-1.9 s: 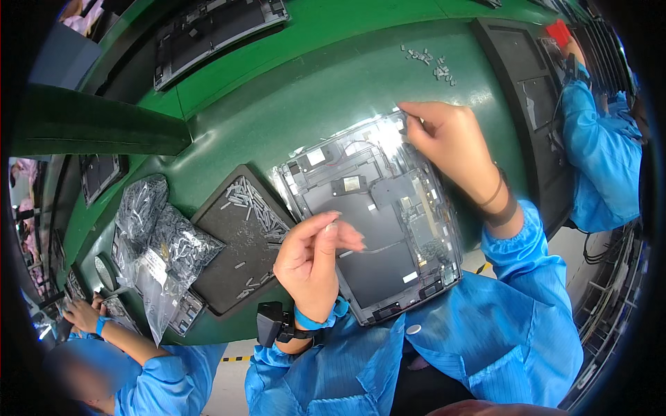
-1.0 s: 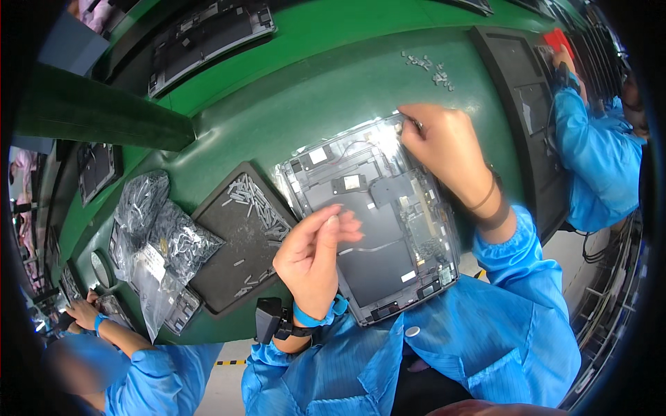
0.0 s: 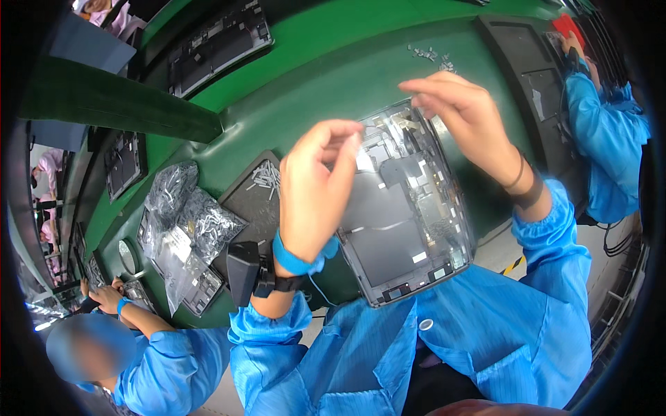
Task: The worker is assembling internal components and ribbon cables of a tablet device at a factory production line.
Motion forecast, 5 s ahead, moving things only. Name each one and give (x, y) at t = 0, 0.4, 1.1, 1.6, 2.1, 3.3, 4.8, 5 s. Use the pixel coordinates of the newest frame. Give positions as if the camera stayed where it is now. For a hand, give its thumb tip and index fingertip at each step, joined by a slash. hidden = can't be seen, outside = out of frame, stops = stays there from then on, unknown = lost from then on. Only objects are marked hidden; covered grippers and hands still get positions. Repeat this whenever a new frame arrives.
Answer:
left hand: (354, 138)/(354, 129) (379, 112)/(378, 106) (378, 120)/(377, 113) (382, 117)/(379, 110) (389, 180)/(384, 161) (399, 145)/(400, 129) (378, 113)/(389, 100) (380, 112)/(389, 100)
right hand: (422, 97)/(412, 90) (402, 113)/(409, 108) (405, 114)/(409, 108) (400, 110)/(406, 106) (422, 127)/(414, 113) (441, 170)/(430, 154) (418, 139)/(410, 130) (417, 141)/(406, 132)

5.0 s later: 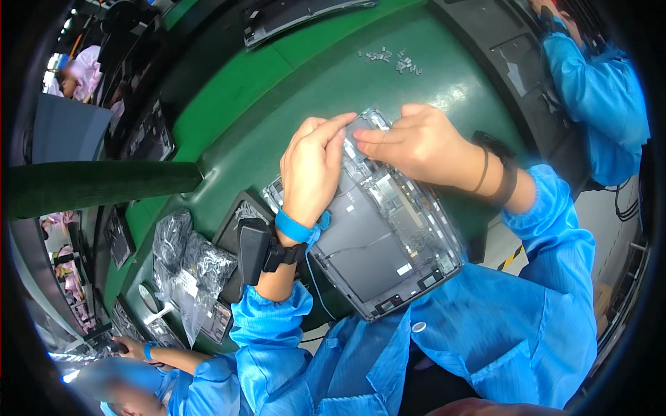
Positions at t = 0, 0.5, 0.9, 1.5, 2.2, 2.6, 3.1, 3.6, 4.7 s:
open tablet chassis: (368, 216) (368, 216) (368, 216) (370, 223) (367, 221) (367, 221) (367, 221) (367, 221) (359, 232)
left hand: (340, 133)/(348, 117) (339, 132)/(343, 120) (338, 134)/(340, 122) (320, 158)/(317, 133) (351, 174)/(362, 144) (352, 166)/(365, 140) (357, 161)/(366, 138) (346, 169)/(372, 141) (359, 284)/(340, 246)
right hand: (382, 155)/(369, 148) (378, 156)/(375, 150) (387, 156)/(373, 145) (397, 143)/(368, 130) (390, 165)/(396, 157) (399, 174)/(396, 168) (393, 158)/(398, 152) (390, 145)/(387, 105) (333, 47)/(328, 35)

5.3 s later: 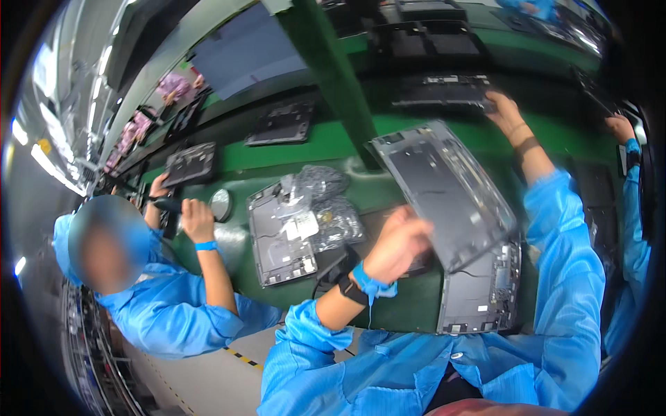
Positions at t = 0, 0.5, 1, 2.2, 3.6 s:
open tablet chassis: (445, 192) (429, 102) (392, 107) stops
open tablet chassis: (443, 94) (541, 114) (517, 210) (479, 263) (479, 263)
left hand: (428, 224)/(432, 205) (442, 111)/(442, 112) (486, 203)/(483, 184) (394, 254)/(399, 247) (395, 259)/(397, 254)
right hand: (487, 92)/(484, 93) (576, 140)/(570, 133) (529, 276)/(529, 251) (549, 215)/(550, 210) (541, 198)/(539, 196)

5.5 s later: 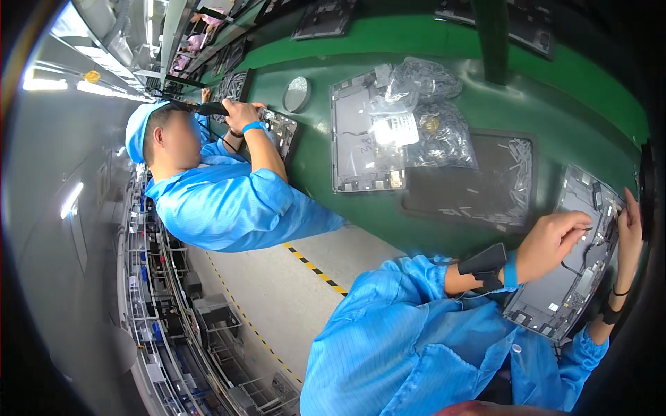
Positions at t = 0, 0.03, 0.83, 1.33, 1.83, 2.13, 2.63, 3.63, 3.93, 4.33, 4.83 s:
left hand: (578, 233)/(584, 217) (579, 233)/(585, 218) (585, 225)/(581, 209) (592, 205)/(594, 196) (603, 189)/(605, 183) (603, 190)/(604, 185) (601, 200)/(600, 197) (602, 198)/(600, 195) (599, 189)/(598, 184) (596, 193)/(598, 188) (577, 254)/(583, 239)
right hand: (625, 211)/(628, 190) (626, 214)/(630, 193) (599, 234)/(596, 222) (631, 212)/(630, 204) (611, 201)/(616, 201) (612, 198)/(614, 194) (619, 201)/(622, 196) (621, 205)/(624, 202) (611, 198)/(614, 193) (617, 204)/(619, 196) (591, 260)/(602, 246)

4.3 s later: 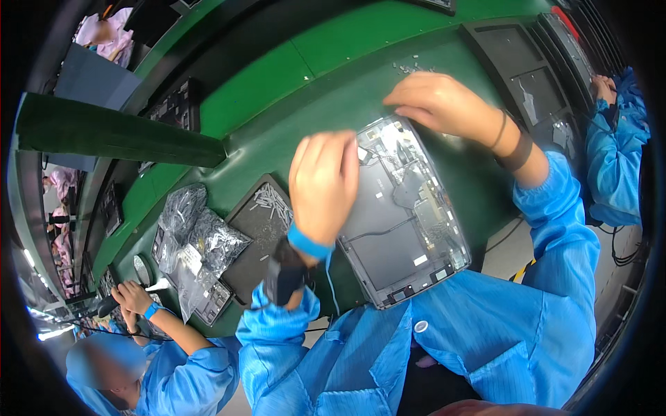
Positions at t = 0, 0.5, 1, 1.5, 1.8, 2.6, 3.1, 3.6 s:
open tablet chassis: (390, 213) (390, 213) (390, 213) (390, 213) (390, 213) (382, 215) (361, 169) (255, 68)
left hand: (358, 147)/(355, 141) (399, 201)/(389, 188) (386, 137)/(388, 130) (370, 125)/(376, 113) (370, 127)/(378, 115) (352, 247)/(332, 235) (336, 214)/(335, 193) (271, 71)/(271, 75)
right hand: (402, 118)/(396, 110) (424, 185)/(416, 169) (434, 172)/(421, 159) (413, 153)/(402, 140) (412, 154)/(404, 143) (435, 202)/(432, 169) (426, 112)/(404, 88) (399, 2)/(411, 13)

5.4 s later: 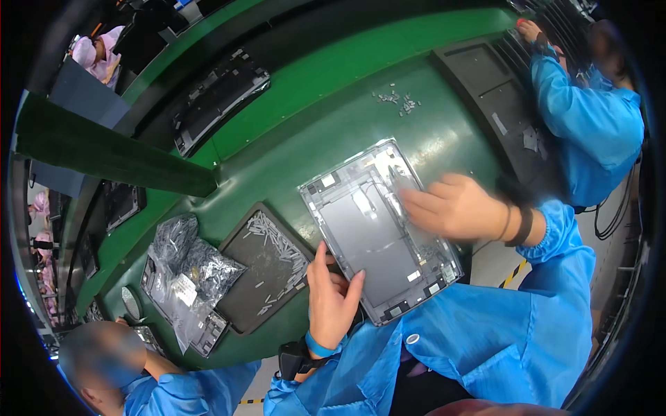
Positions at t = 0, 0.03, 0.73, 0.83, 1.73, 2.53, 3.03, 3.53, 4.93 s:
left hand: (353, 275)/(322, 242) (351, 275)/(322, 243) (273, 297)/(272, 286) (274, 291)/(272, 282) (277, 258)/(275, 258) (353, 243)/(355, 232) (366, 228)/(362, 221) (358, 226)/(357, 211) (356, 152)/(354, 146)
right hand: (426, 206)/(415, 198) (431, 208)/(420, 201) (413, 108)/(412, 105) (410, 107)/(408, 102) (398, 147)/(396, 145) (401, 148)/(391, 136) (415, 126)/(408, 115) (413, 144)/(400, 130) (398, 150)/(397, 145)

